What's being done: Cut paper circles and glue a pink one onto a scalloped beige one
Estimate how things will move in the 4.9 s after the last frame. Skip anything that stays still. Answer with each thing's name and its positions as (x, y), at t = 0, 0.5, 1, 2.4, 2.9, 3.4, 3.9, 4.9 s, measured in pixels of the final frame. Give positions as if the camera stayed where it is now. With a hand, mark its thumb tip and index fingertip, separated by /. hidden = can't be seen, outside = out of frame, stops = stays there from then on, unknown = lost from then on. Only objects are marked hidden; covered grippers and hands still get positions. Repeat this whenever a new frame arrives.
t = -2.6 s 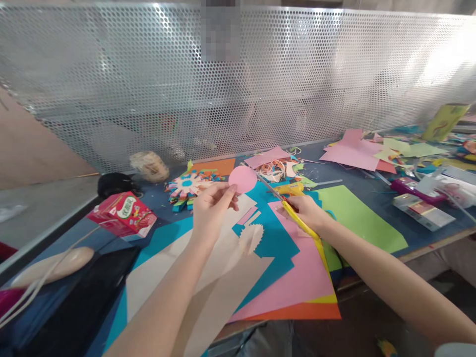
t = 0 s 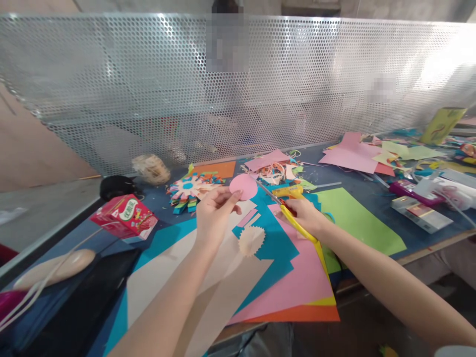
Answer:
pink paper circle: (243, 187) (240, 186) (239, 187) (240, 193) (241, 193) (238, 197) (240, 190) (239, 184)
left hand: (246, 190)/(237, 191) (237, 188)/(227, 189) (233, 185)/(226, 187) (234, 187)/(231, 188) (239, 187)/(234, 186) (234, 185)/(234, 183) (252, 196)/(244, 191) (244, 189)/(237, 190)

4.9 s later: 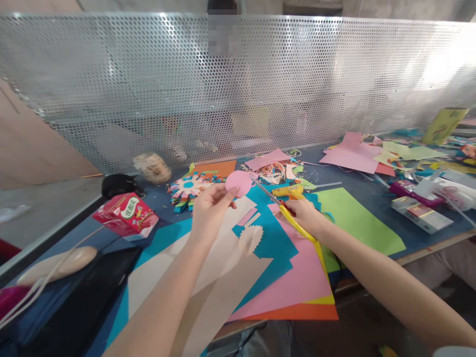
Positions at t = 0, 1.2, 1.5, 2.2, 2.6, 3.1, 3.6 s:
left hand: (244, 188)/(237, 189) (241, 188)/(233, 188) (237, 188)/(229, 187) (236, 186)/(229, 186) (234, 187)/(229, 186) (237, 187)/(231, 187) (232, 184)/(227, 183)

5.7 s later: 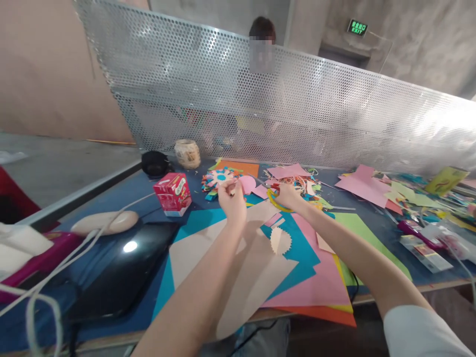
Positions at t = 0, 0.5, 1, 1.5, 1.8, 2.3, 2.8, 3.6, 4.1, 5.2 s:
pink paper circle: (247, 184) (253, 189) (278, 192) (297, 206) (284, 191) (281, 188) (279, 186) (279, 189) stops
yellow-handled scissors: (271, 192) (298, 152) (310, 178) (318, 195) (311, 202) (305, 215) stops
left hand: (238, 180)/(233, 182) (259, 182)/(254, 181) (277, 189)/(269, 192) (298, 209)/(288, 212) (284, 193)/(278, 197) (284, 190)/(272, 197) (283, 189)/(274, 196) (285, 192)/(282, 197) (289, 195)/(286, 203) (286, 194)/(282, 201)
right hand: (270, 193)/(272, 188) (297, 159)/(300, 154) (291, 183)/(297, 185) (299, 202)/(308, 201) (299, 208)/(304, 208) (296, 220)/(297, 223) (293, 223)/(297, 228) (292, 222)/(303, 227) (295, 219)/(300, 228) (295, 222)/(297, 231)

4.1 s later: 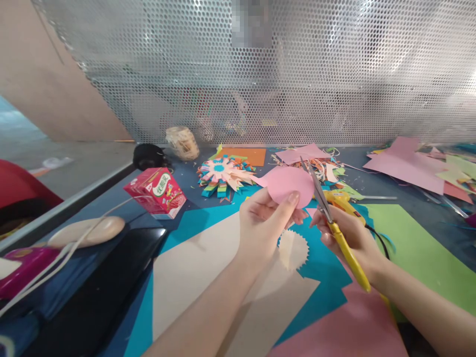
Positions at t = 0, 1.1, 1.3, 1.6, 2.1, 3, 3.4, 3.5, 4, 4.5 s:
pink paper circle: (290, 187) (286, 186) (286, 186) (286, 187) (286, 187) (282, 179) (287, 182) (287, 181) (285, 177) (286, 177)
left hand: (305, 193)/(300, 205) (299, 191)/(294, 202) (300, 191)/(292, 200) (299, 191)/(294, 202) (301, 190)/(294, 204) (289, 185)/(285, 204) (293, 189)/(290, 203) (292, 189)/(290, 202) (288, 183)/(284, 201) (286, 181)/(284, 199)
right hand: (316, 228)/(323, 234) (316, 230)/(319, 237) (316, 231)/(317, 234) (314, 231)/(314, 231) unknown

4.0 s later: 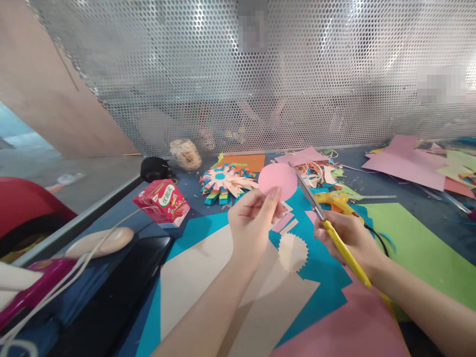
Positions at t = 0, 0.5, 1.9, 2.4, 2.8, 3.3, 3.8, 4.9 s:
left hand: (280, 188)/(278, 205) (279, 186)/(279, 204) (272, 182)/(272, 197) (272, 179)/(271, 197) (277, 182)/(273, 205) (289, 189)/(276, 189) (287, 189)/(279, 193) (290, 194)/(283, 196)

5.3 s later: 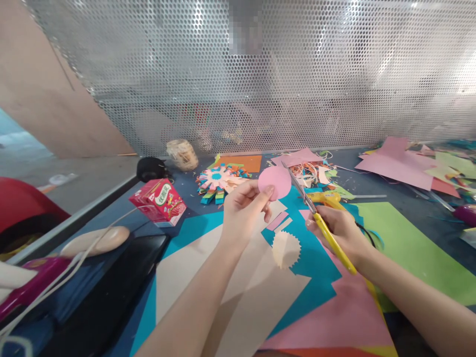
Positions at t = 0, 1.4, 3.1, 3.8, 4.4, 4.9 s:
yellow-handled scissors: (315, 213) (312, 214) (333, 162) (320, 213) stops
left hand: (278, 189)/(273, 194) (259, 178)/(260, 182) (273, 185)/(269, 181) (280, 189)/(270, 185) (288, 192)/(272, 190) (280, 190)/(269, 188)
right hand: (302, 222)/(315, 231) (301, 222)/(320, 234) (321, 166)/(332, 179) (306, 220)/(316, 226) (305, 221)/(312, 227) (309, 221)/(316, 232)

